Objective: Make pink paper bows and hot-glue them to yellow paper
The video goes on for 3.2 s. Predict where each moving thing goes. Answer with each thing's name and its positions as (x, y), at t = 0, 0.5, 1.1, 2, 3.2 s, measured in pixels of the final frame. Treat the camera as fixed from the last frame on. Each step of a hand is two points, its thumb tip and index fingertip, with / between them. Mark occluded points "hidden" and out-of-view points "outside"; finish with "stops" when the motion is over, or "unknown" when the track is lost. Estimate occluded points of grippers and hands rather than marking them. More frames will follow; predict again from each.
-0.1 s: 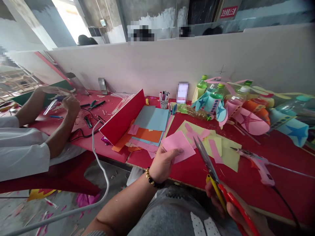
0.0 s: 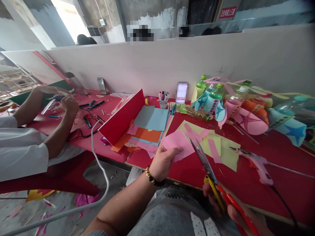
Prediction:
pink paper square: (178, 145) (178, 145) (179, 146) (181, 146) (186, 153)
left hand: (183, 148)/(181, 141) (182, 148)/(181, 141) (184, 149)/(183, 144) (185, 149)/(183, 143) (191, 157)/(190, 151)
right hand: (236, 207)/(209, 194) (231, 200)/(208, 195) (220, 190)/(215, 197) (221, 194)/(220, 205) (224, 196)/(211, 196)

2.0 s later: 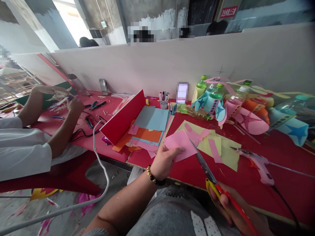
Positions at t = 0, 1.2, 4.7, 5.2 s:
pink paper square: (180, 146) (186, 152) (184, 134) (189, 138)
left hand: (184, 148)/(182, 142) (191, 156)/(190, 151) (177, 138)/(176, 138) (184, 145)/(182, 145)
right hand: (219, 192)/(220, 204) (222, 194)/(210, 195) unknown

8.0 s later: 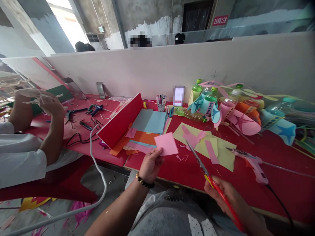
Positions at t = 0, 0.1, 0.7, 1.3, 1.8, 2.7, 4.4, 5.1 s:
pink paper square: (166, 144) (154, 145) (139, 153) (136, 158) (142, 156) (147, 160) (157, 153) (157, 152)
scissors with red and yellow handles: (207, 176) (201, 175) (170, 147) (148, 136) stops
left hand: (162, 150)/(160, 151) (150, 150)/(149, 152) (134, 158)/(133, 160) (131, 162)/(130, 164) (136, 160)/(135, 161) (141, 164)/(139, 166) (152, 157)/(151, 158) (152, 158)/(151, 157)
right hand: (202, 188)/(210, 191) (201, 189)/(207, 187) (174, 159)/(173, 153) (159, 145)/(160, 135) (185, 202)/(175, 178) (174, 202)/(166, 176) (305, 190)/(301, 175) (257, 187)/(256, 184)

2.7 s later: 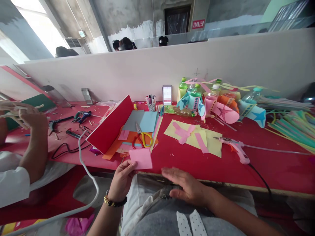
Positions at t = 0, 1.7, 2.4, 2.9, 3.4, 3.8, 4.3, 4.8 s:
pink paper square: (141, 159) (151, 150) stops
left hand: (135, 163)/(134, 165) (146, 155)/(145, 156) (146, 156)/(145, 156) (145, 155)/(144, 156) (144, 153)/(142, 154) (145, 153)/(143, 154) stops
right hand: (170, 193)/(161, 171) (272, 160)/(268, 148) (241, 167)/(240, 165) (242, 167)/(241, 165) (242, 166)/(241, 165) (242, 166)/(240, 166) stops

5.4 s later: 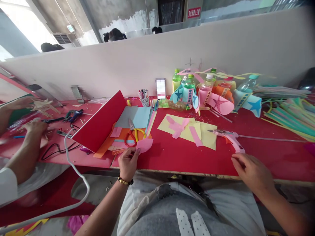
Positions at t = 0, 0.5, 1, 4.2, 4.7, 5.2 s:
pink paper square: (145, 145) (146, 145) (147, 149) (159, 139) (158, 139) (161, 133)
right hand: (234, 161)/(233, 159) (235, 162)/(233, 160) (174, 157)/(170, 141) (165, 138)/(171, 141) (163, 138)/(169, 141) (166, 132)/(171, 136)

